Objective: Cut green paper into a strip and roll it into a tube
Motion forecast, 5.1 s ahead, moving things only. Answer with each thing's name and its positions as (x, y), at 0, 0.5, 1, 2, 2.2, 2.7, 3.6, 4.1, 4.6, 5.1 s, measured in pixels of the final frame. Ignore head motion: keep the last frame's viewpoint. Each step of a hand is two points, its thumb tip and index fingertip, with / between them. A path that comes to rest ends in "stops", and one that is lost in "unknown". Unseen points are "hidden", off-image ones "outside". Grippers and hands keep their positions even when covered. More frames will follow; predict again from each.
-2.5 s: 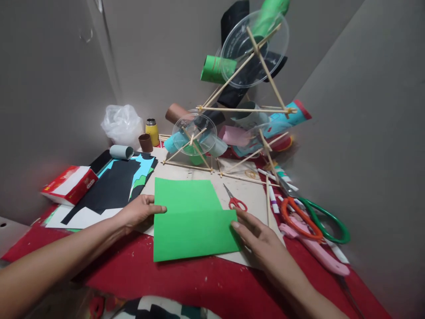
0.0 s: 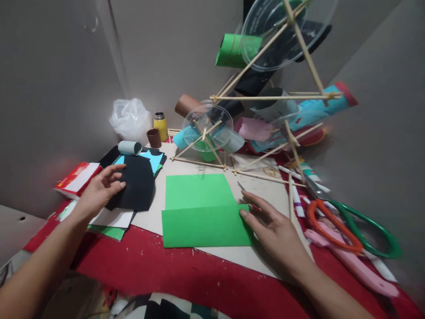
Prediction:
green paper sheet: (203, 211) (212, 184) (212, 184) (229, 190) (228, 190) (205, 187) (196, 183) hidden (232, 269) (217, 240)
black paper rectangle: (134, 183) (213, 221) (207, 220) (218, 230) (219, 231) (214, 220) (207, 214) (244, 187) (177, 207) (177, 207)
left hand: (128, 183)/(126, 167) (176, 198)/(184, 172) (191, 206)/(198, 194) (203, 214)/(204, 205) (203, 215)/(204, 201) (179, 218)/(178, 215) (171, 201)/(157, 213) (165, 170)/(169, 155) (157, 225)/(154, 221) (178, 233)/(188, 210)
right hand: (241, 209)/(241, 193) (294, 190)/(256, 187) (256, 198)/(246, 208) (248, 209)/(248, 221) (249, 211)/(248, 220) (251, 209)/(251, 213) (253, 206)/(254, 214) (346, 137)/(320, 145) (198, 164)/(197, 167) (182, 179)/(179, 180)

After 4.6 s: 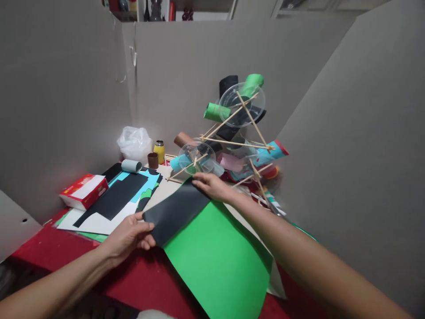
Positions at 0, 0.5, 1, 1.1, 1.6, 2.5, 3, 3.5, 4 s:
green paper sheet: (216, 253) (207, 245) (210, 236) (209, 235) (205, 237) (209, 245) (214, 242) (212, 246) (212, 246)
black paper rectangle: (177, 212) (174, 217) stops
small red-handled scissors: (230, 213) (230, 213) (230, 213) (230, 213) (230, 213) (230, 213) (230, 213) (226, 207) (245, 202)
left hand: (160, 225)/(156, 225) (175, 236)/(183, 218) (188, 246)/(194, 220) (188, 246)/(194, 220) (187, 247)/(194, 221) (187, 244)/(193, 220) stops
right hand: (193, 182)/(192, 185) (177, 195)/(175, 197) (177, 197)/(176, 194) (177, 197)/(176, 193) (200, 200)/(199, 193) (230, 299)/(219, 258) (257, 253)/(248, 239) (226, 208)/(228, 210) (239, 191)/(240, 190)

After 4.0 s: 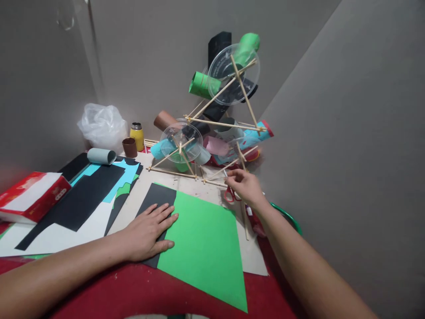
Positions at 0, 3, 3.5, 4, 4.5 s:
green paper sheet: (198, 241) (197, 221) (197, 218) stops
black paper rectangle: (154, 217) (156, 223) (156, 224) (158, 226) (159, 221)
small red-handled scissors: (230, 189) (287, 256) (199, 224) (194, 262) (198, 251)
left hand: (172, 246)/(179, 216) (156, 188)/(153, 187) (158, 189)/(154, 190) (156, 192)/(155, 190) (156, 188)/(155, 184)
right hand: (225, 178)/(226, 177) (253, 260)/(245, 253) (193, 232)/(190, 235) (189, 266)/(176, 259) (194, 255)/(184, 251)

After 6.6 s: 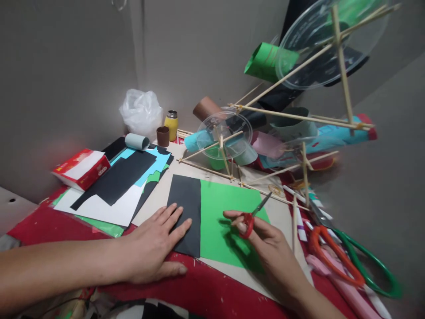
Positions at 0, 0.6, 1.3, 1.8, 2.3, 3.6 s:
small red-handled scissors: (252, 219) (241, 222) (221, 212) (187, 192) stops
right hand: (236, 221)/(228, 220) (228, 227)/(223, 225) (205, 222)/(205, 225) (183, 198)/(183, 200) (187, 200)/(185, 202) (187, 200)/(185, 200)

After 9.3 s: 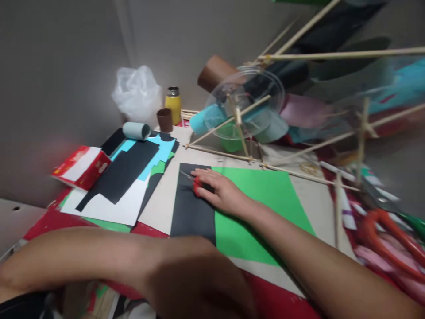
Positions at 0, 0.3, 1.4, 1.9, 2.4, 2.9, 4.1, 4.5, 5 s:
small red-handled scissors: (194, 183) (195, 181) (273, 233) (245, 308) (236, 304) (233, 297) (227, 287) (227, 287) (227, 282)
right hand: (196, 189)/(192, 187) (198, 188)/(192, 184) (254, 243)/(249, 259) (255, 310)/outside (238, 301)/outside (234, 294)/outside (228, 284)/outside (229, 283)/outside (228, 282)/outside

